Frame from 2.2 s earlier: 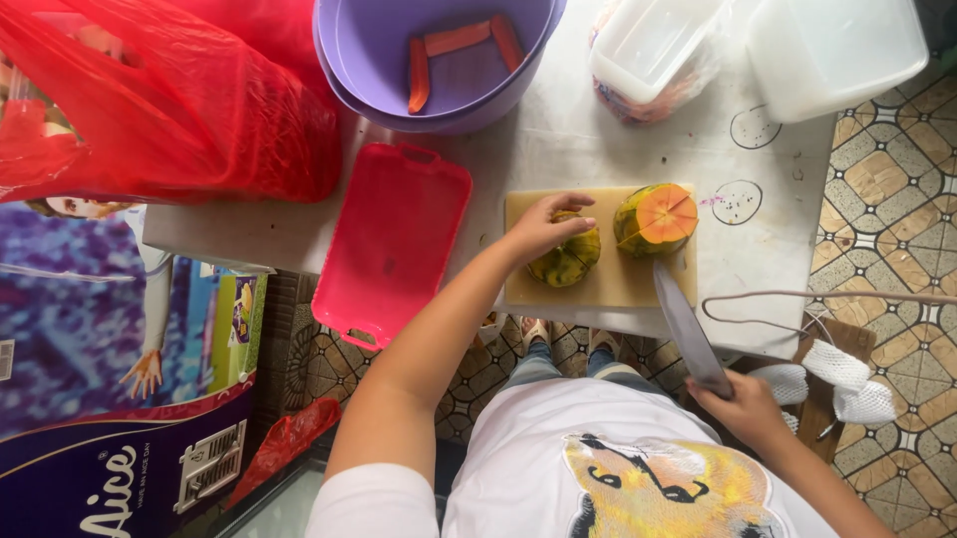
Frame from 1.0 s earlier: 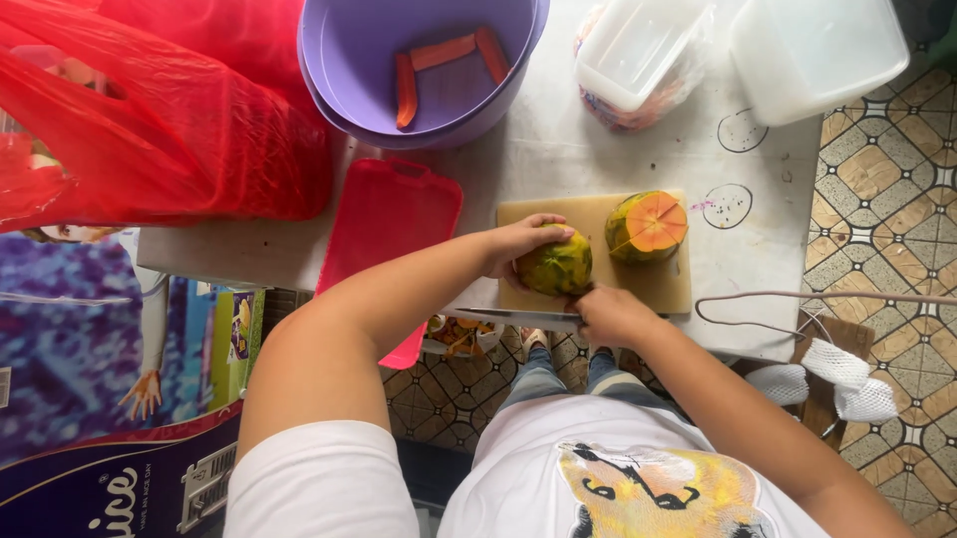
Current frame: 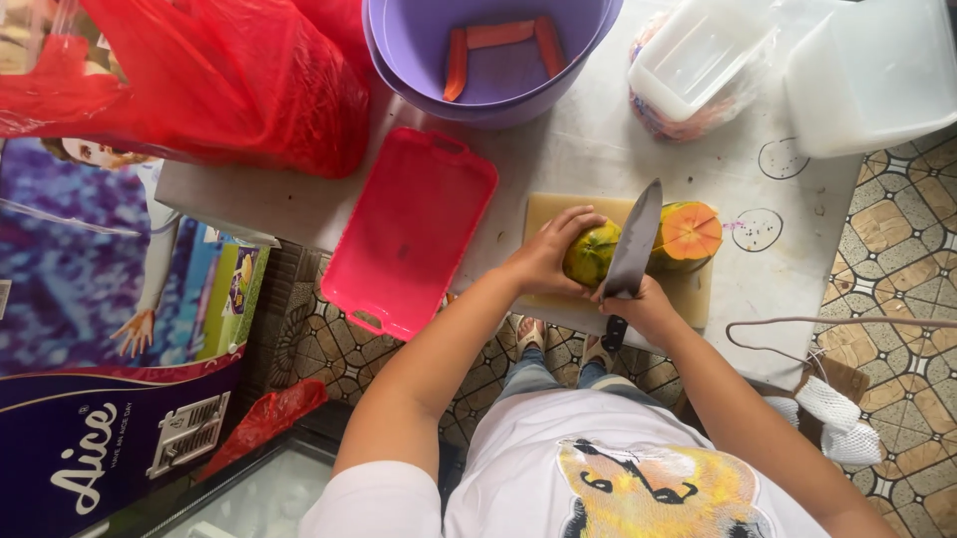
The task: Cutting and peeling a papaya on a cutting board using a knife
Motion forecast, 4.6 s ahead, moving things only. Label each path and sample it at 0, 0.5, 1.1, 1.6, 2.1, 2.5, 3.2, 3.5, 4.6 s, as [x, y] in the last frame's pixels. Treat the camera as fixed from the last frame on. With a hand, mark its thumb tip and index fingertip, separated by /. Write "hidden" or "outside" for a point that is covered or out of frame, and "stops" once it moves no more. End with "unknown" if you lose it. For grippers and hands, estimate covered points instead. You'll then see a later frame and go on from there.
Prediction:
large kitchen knife with black handle: [631, 260] [633, 245] [608, 276] [606, 278] [603, 267] [595, 281] [587, 337] [620, 386] [809, 201]
left hand: [587, 300]/[605, 220] [589, 303]/[604, 223] [587, 299]/[601, 219] [585, 297]/[589, 215] [580, 298]/[587, 215] [577, 294]/[587, 213] [615, 284]/[629, 230] [606, 270]/[603, 207] [578, 277]/[559, 251]
right hand: [597, 306]/[596, 299] [633, 294]/[649, 297] [602, 320]/[619, 306] [605, 320]/[617, 314] [599, 308]/[615, 295] [589, 318]/[604, 306] [584, 367]/[596, 357] [636, 439]/[642, 430] [774, 245]/[785, 233]

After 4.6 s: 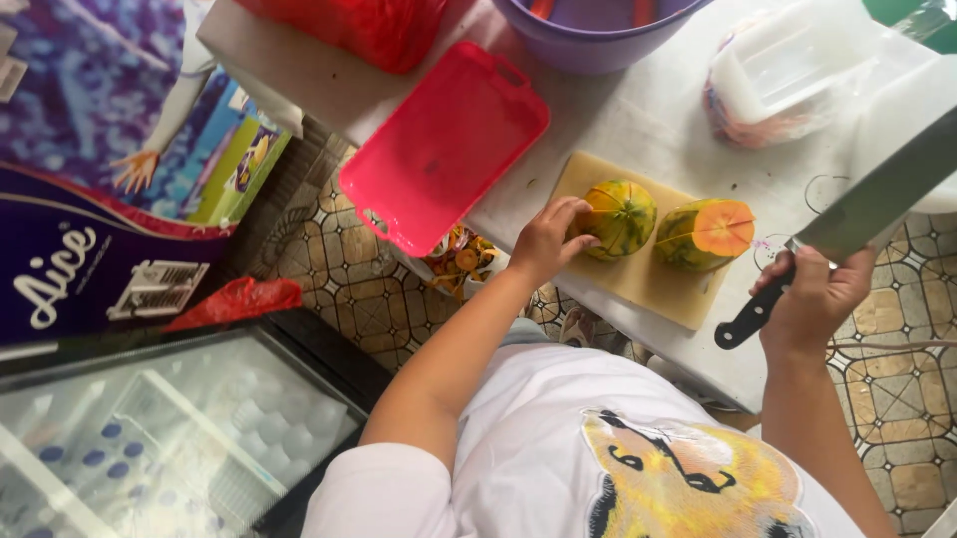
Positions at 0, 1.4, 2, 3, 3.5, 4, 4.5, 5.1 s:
large kitchen knife with black handle: [855, 217] [835, 215] [543, 211] [462, 175] [451, 216] [452, 206] [459, 198] [460, 196]
orange papaya wedge: hidden [531, 226] [432, 241] [469, 210] [478, 199] [474, 201] [464, 187] [458, 189]
left hand: [595, 239]/[586, 208] [506, 219]/[502, 211] [394, 220]/[423, 207] [452, 185]/[469, 189] [467, 179]/[477, 176] [471, 174]/[480, 172] [459, 158]/[479, 160] [455, 161]/[474, 168]
right hand: [803, 252]/[819, 244] [776, 271]/[789, 271] [551, 259]/[539, 248] [485, 226]/[480, 189] [476, 240]/[474, 202] [476, 229]/[474, 205] [484, 220]/[484, 203] [484, 216]/[486, 205]

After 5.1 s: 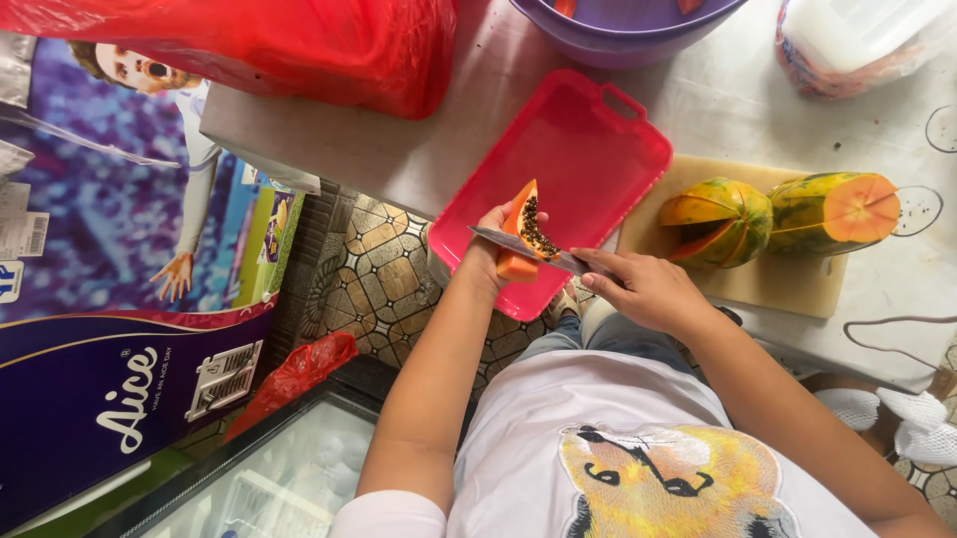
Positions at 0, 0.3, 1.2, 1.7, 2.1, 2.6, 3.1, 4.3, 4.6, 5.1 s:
large kitchen knife with black handle: [546, 256] [543, 247] [553, 226] [554, 247] [559, 242] [585, 214] [553, 196] [547, 259] [545, 248] [538, 248]
orange papaya wedge: [522, 233] [512, 240] [502, 244] [497, 241] [503, 249] [504, 244] [529, 261] [554, 233] [561, 238] [557, 251]
left hand: [512, 205]/[534, 206] [505, 208]/[526, 211] [493, 220]/[513, 228] [493, 214]/[513, 219] [497, 221]/[516, 230] [495, 218]/[518, 219] [528, 234]/[545, 225] [554, 189]/[554, 207] [564, 190]/[548, 203] [565, 199]/[560, 198]
right hand: [584, 275]/[574, 256] [577, 269]/[570, 244] [576, 251]/[573, 239] [584, 269]/[576, 248] [589, 266]/[582, 237] [598, 232]/[591, 237] [584, 224]/[566, 208] [587, 291]/[574, 239] [591, 284]/[580, 236] [582, 283]/[570, 235]

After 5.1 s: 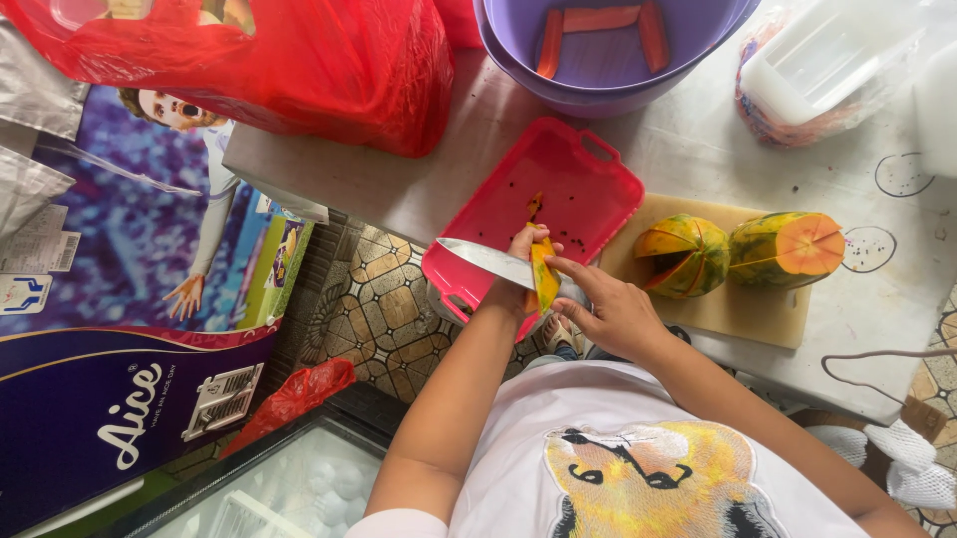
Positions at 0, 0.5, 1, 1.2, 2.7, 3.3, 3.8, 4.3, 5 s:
large kitchen knife with black handle: [514, 269] [513, 256] [503, 231] [502, 213] [498, 262] [504, 231] [531, 219] [566, 230] [823, 261]
orange papaya wedge: [540, 276] [530, 280] [516, 287] [513, 277] [511, 268] [516, 281] [508, 275] [465, 263] [582, 73]
left hand: [548, 229]/[544, 228] [521, 227]/[542, 230] [519, 247]/[537, 241] [514, 233]/[529, 239] [499, 217]/[523, 215] [503, 227]/[530, 236] [501, 227]/[530, 246] [458, 223]/[485, 206] [616, 45]/outside
right hand: [554, 302]/[544, 259] [552, 286]/[538, 251] [545, 261]/[522, 231] [548, 245]/[528, 218] [541, 297]/[530, 254] [551, 272]/[544, 230] [555, 249]/[542, 236] [583, 228]/[572, 280] [852, 301]/[782, 290]

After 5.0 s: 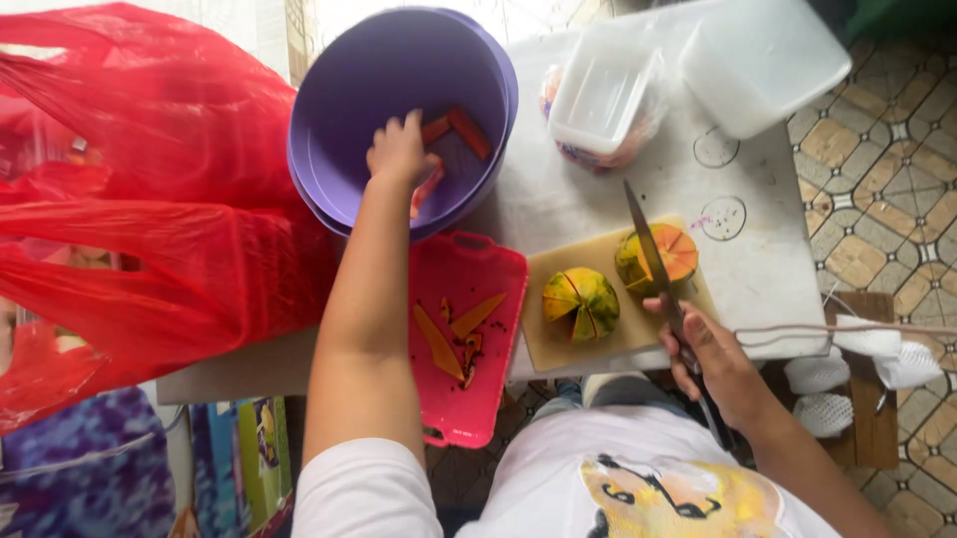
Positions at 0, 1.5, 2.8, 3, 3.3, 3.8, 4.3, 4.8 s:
large kitchen knife with black handle: [662, 281] [592, 264] [436, 389] [433, 381] [430, 364] [426, 350] [455, 294] [444, 314]
orange papaya wedge: [425, 185] [429, 155] stops
orange papaya wedge: hidden [503, 315] [456, 352] [455, 354] [462, 358] [467, 353] [426, 369] [452, 368]
left hand: [435, 160]/[418, 111] [519, 321]/[496, 300] [425, 343]/[438, 329] [428, 342]/[441, 329] [432, 341]/[446, 327] [450, 338]/[460, 331] [399, 363]/[412, 351] [431, 353]/[446, 336]
right hand: [696, 310]/[650, 314] [619, 277]/[587, 272] [479, 397]/[458, 370] [480, 388]/[457, 360] [476, 372]/[460, 345] [467, 355]/[451, 330] [509, 299]/[457, 286] [484, 325]/[466, 307]

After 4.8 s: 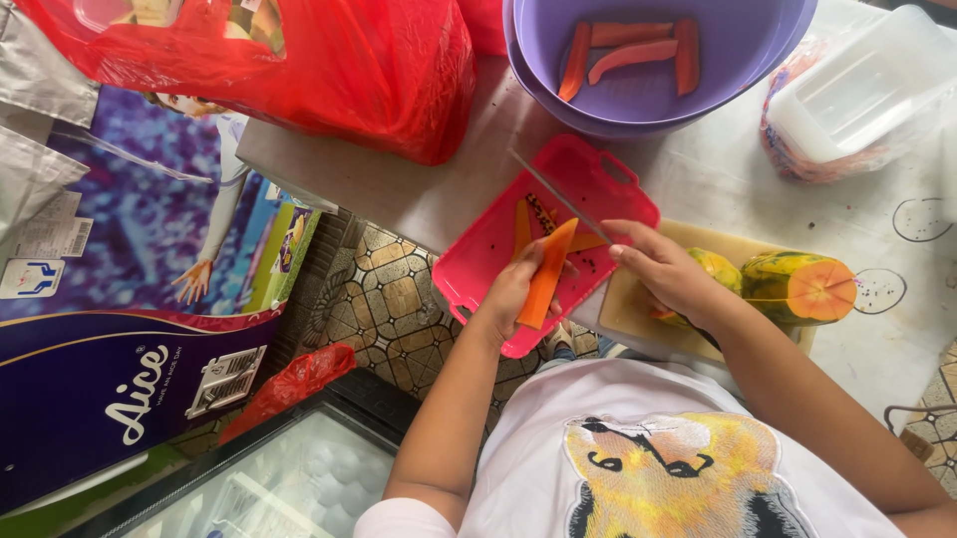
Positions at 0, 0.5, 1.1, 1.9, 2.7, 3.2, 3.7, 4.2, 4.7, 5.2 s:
large kitchen knife with black handle: [583, 218] [575, 228] [529, 292] [529, 275] [531, 236] [532, 223] [565, 214] [535, 248] [526, 281] [527, 259]
orange papaya wedge: [547, 273] [554, 271] [555, 263] [557, 264] [552, 274] [555, 282] [509, 280] [517, 259] [529, 239] [538, 256]
left hand: [539, 248]/[557, 241] [524, 230]/[572, 231] [552, 220]/[540, 231] [569, 224]/[553, 211] [539, 218]/[553, 210] [549, 239]/[564, 233] [495, 244]/[512, 244] [502, 217]/[523, 216] [512, 206]/[531, 207] [519, 203]/[548, 200]
right hand: [620, 250]/[605, 224] [613, 265]/[602, 238] [571, 322]/[560, 265] [575, 308]/[564, 258] [582, 270]/[556, 224] [580, 256]/[556, 217] [595, 255]/[568, 236] [569, 282]/[560, 247] [564, 305]/[547, 253] [576, 291]/[559, 242]

